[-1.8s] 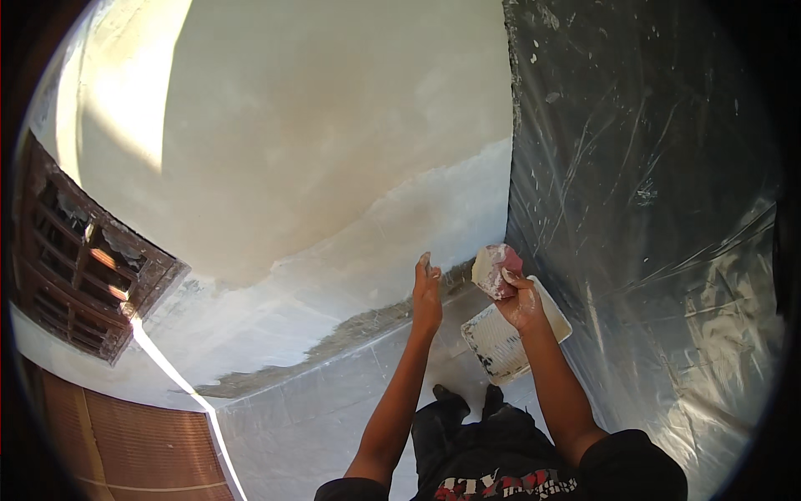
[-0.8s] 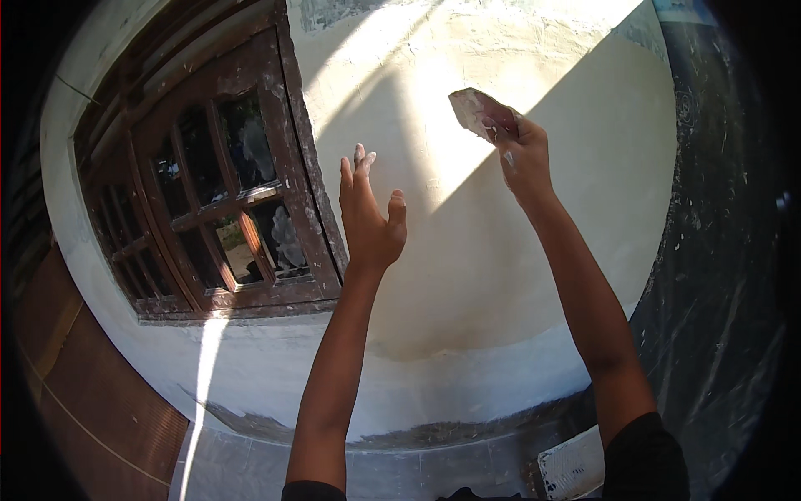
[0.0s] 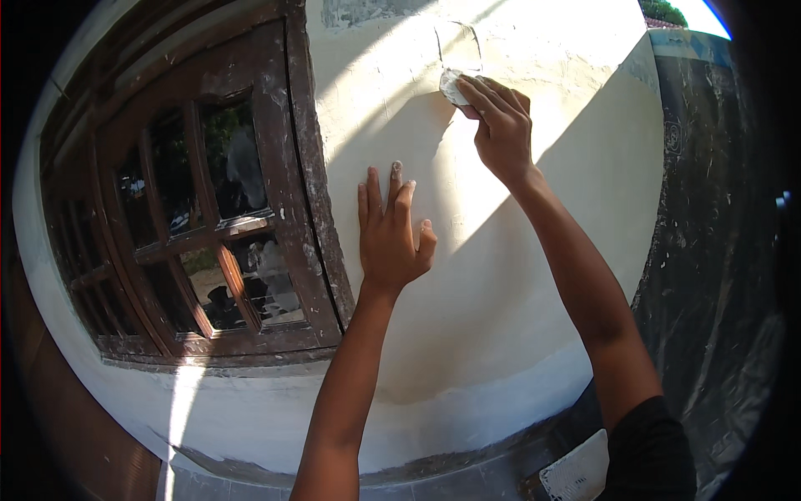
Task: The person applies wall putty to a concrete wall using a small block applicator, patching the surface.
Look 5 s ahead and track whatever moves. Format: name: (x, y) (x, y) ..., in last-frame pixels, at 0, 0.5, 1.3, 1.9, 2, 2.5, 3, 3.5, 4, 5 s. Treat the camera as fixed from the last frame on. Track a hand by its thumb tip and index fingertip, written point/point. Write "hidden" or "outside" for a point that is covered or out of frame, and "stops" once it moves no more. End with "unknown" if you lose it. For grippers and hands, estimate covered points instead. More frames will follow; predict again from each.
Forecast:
small reddish putty applicator: (461, 91) (464, 122) (452, 48) (462, 78) (463, 30) (469, 126) (462, 210) (437, 109) (439, 38) (481, 44)
right hand: (476, 95)/(461, 76) (481, 124)/(464, 101) (470, 62)/(447, 36) (486, 100)/(463, 67) (481, 56)/(458, 23) (488, 141)/(468, 113) (478, 211)/(465, 183) (455, 133)/(440, 94) (449, 66)/(439, 33) (489, 64)/(478, 39)

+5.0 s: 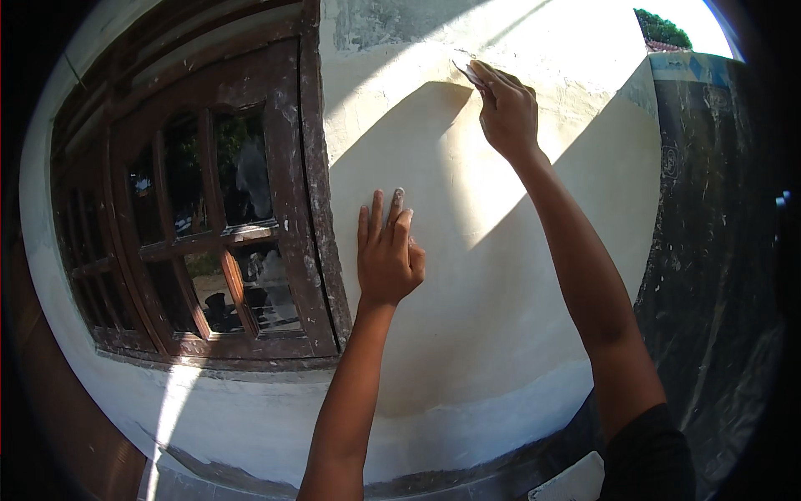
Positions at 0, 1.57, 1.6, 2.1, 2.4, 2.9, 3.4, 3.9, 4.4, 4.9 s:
small reddish putty applicator: (471, 73) (559, 349) (565, 353) (659, 378) (680, 417) (674, 415) (626, 454) outside outside outside
left hand: (404, 242)/(406, 213) (522, 375)/(511, 341) (527, 378)/(517, 344) (621, 433)/(621, 409) (639, 470)/(641, 454) (637, 463)/(640, 444) (609, 484)/(598, 474) outside outside outside
right hand: (478, 92)/(468, 68) (570, 358)/(567, 343) (576, 360)/(574, 345) (657, 388)/(669, 372) (679, 422)/(692, 410) (673, 424)/(681, 412) (630, 457)/(623, 453) (602, 498)/(595, 499) outside outside

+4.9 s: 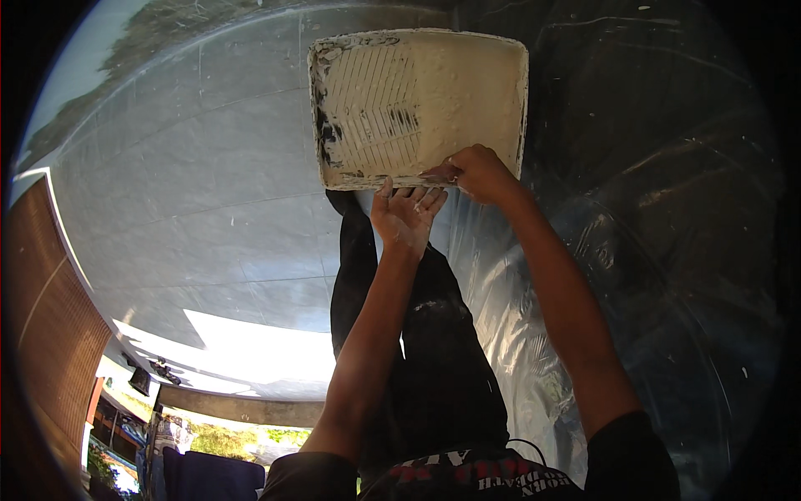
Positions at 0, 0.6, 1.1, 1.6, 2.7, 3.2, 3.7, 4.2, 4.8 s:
small reddish putty applicator: (441, 174) (462, 164) (489, 155) hidden hidden hidden hidden hidden hidden
left hand: (386, 179)/(419, 171) (384, 180)/(417, 172) (329, 175)/(341, 158) unknown
right hand: (458, 178)/(452, 171) (467, 165)/(470, 163) (509, 173)/(495, 137) unknown

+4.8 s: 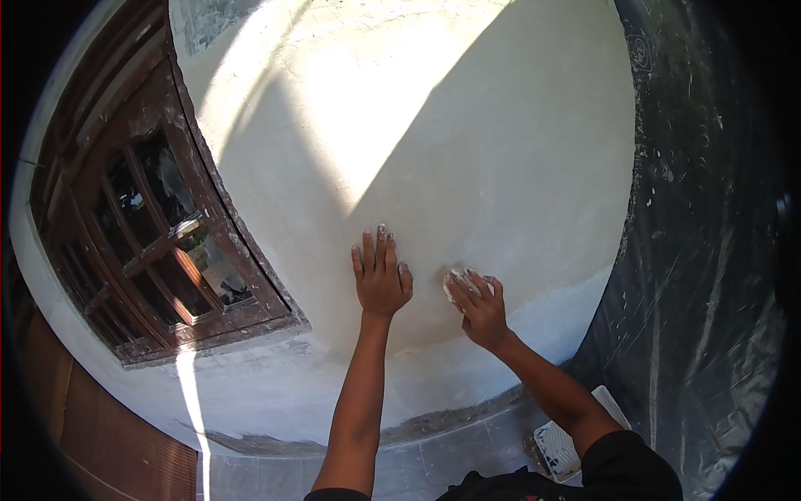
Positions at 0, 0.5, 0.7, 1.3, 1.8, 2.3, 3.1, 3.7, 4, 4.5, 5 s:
small reddish putty applicator: (461, 287) (450, 260) (455, 346) (469, 357) (480, 241) (500, 158) (473, 246) (476, 229) (488, 349) (564, 396) (570, 462)
left hand: (400, 264)/(390, 235) (401, 263)/(391, 236) (402, 264)/(393, 236) (398, 263)/(387, 234) (394, 264)/(382, 235) (391, 265)/(378, 237) (393, 263)/(382, 236) (400, 266)/(391, 239) (407, 266)/(396, 238) (538, 383)/(531, 359) (530, 458)/(524, 456)
right hand: (464, 295)/(449, 273) (449, 278)/(439, 255) (459, 350)/(447, 334) (472, 361)/(460, 347) (482, 262)/(474, 241) (500, 197)/(494, 167) (470, 267)/(462, 245) (474, 250)/(467, 225) (490, 356)/(486, 342) (564, 400)/(563, 393) (578, 467)/(579, 458)

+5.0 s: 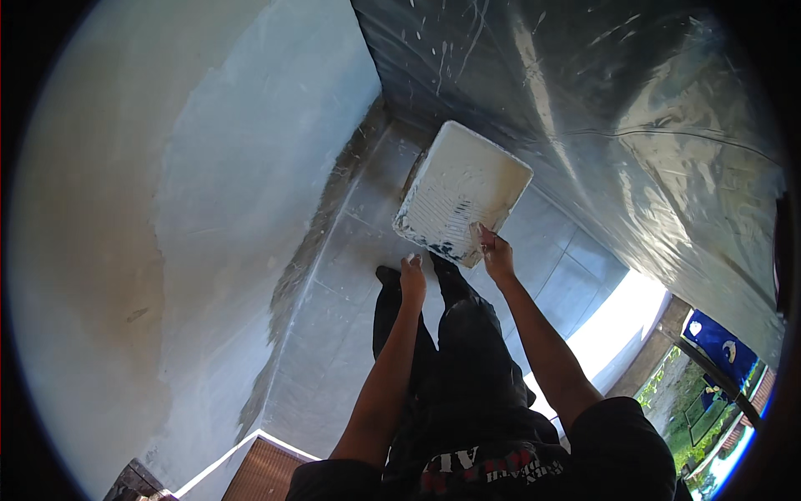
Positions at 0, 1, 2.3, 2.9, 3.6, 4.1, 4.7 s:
small reddish putty applicator: (477, 242) (457, 232) (369, 201) hidden (85, 300) hidden hidden
left hand: (424, 257)/(416, 252) (420, 239)/(425, 246) (311, 244)/(287, 226) (90, 399)/(68, 426) (83, 374)/(61, 398) (84, 379)/(63, 401) (83, 384)/(64, 404)
right hand: (490, 245)/(485, 231) (455, 237)/(453, 220) (380, 210)/(363, 187) unknown

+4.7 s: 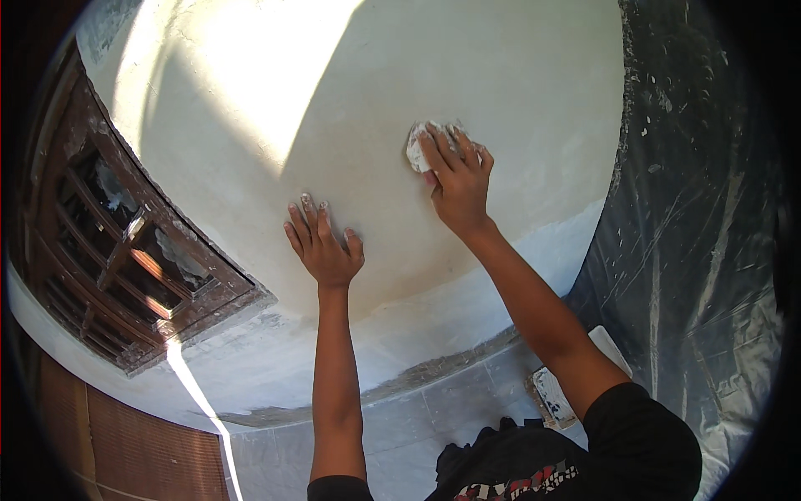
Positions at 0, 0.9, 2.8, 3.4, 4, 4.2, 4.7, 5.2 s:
small reddish putty applicator: (431, 149) (408, 261) (426, 288) (445, 305) (428, 275) (444, 226) (466, 307) (442, 228)
left hand: (347, 227)/(321, 203) (357, 227)/(336, 201) (346, 229)/(329, 209) (342, 227)/(325, 207) (338, 211)/(318, 186) (340, 214)/(317, 189) unknown
right hand: (433, 176)/(422, 144) (411, 272)/(400, 249) (428, 292)/(410, 273) (452, 311)/(435, 295) (428, 291)/(410, 274) (450, 244)/(432, 217) (467, 310)/(453, 294) (440, 248)/(432, 224)

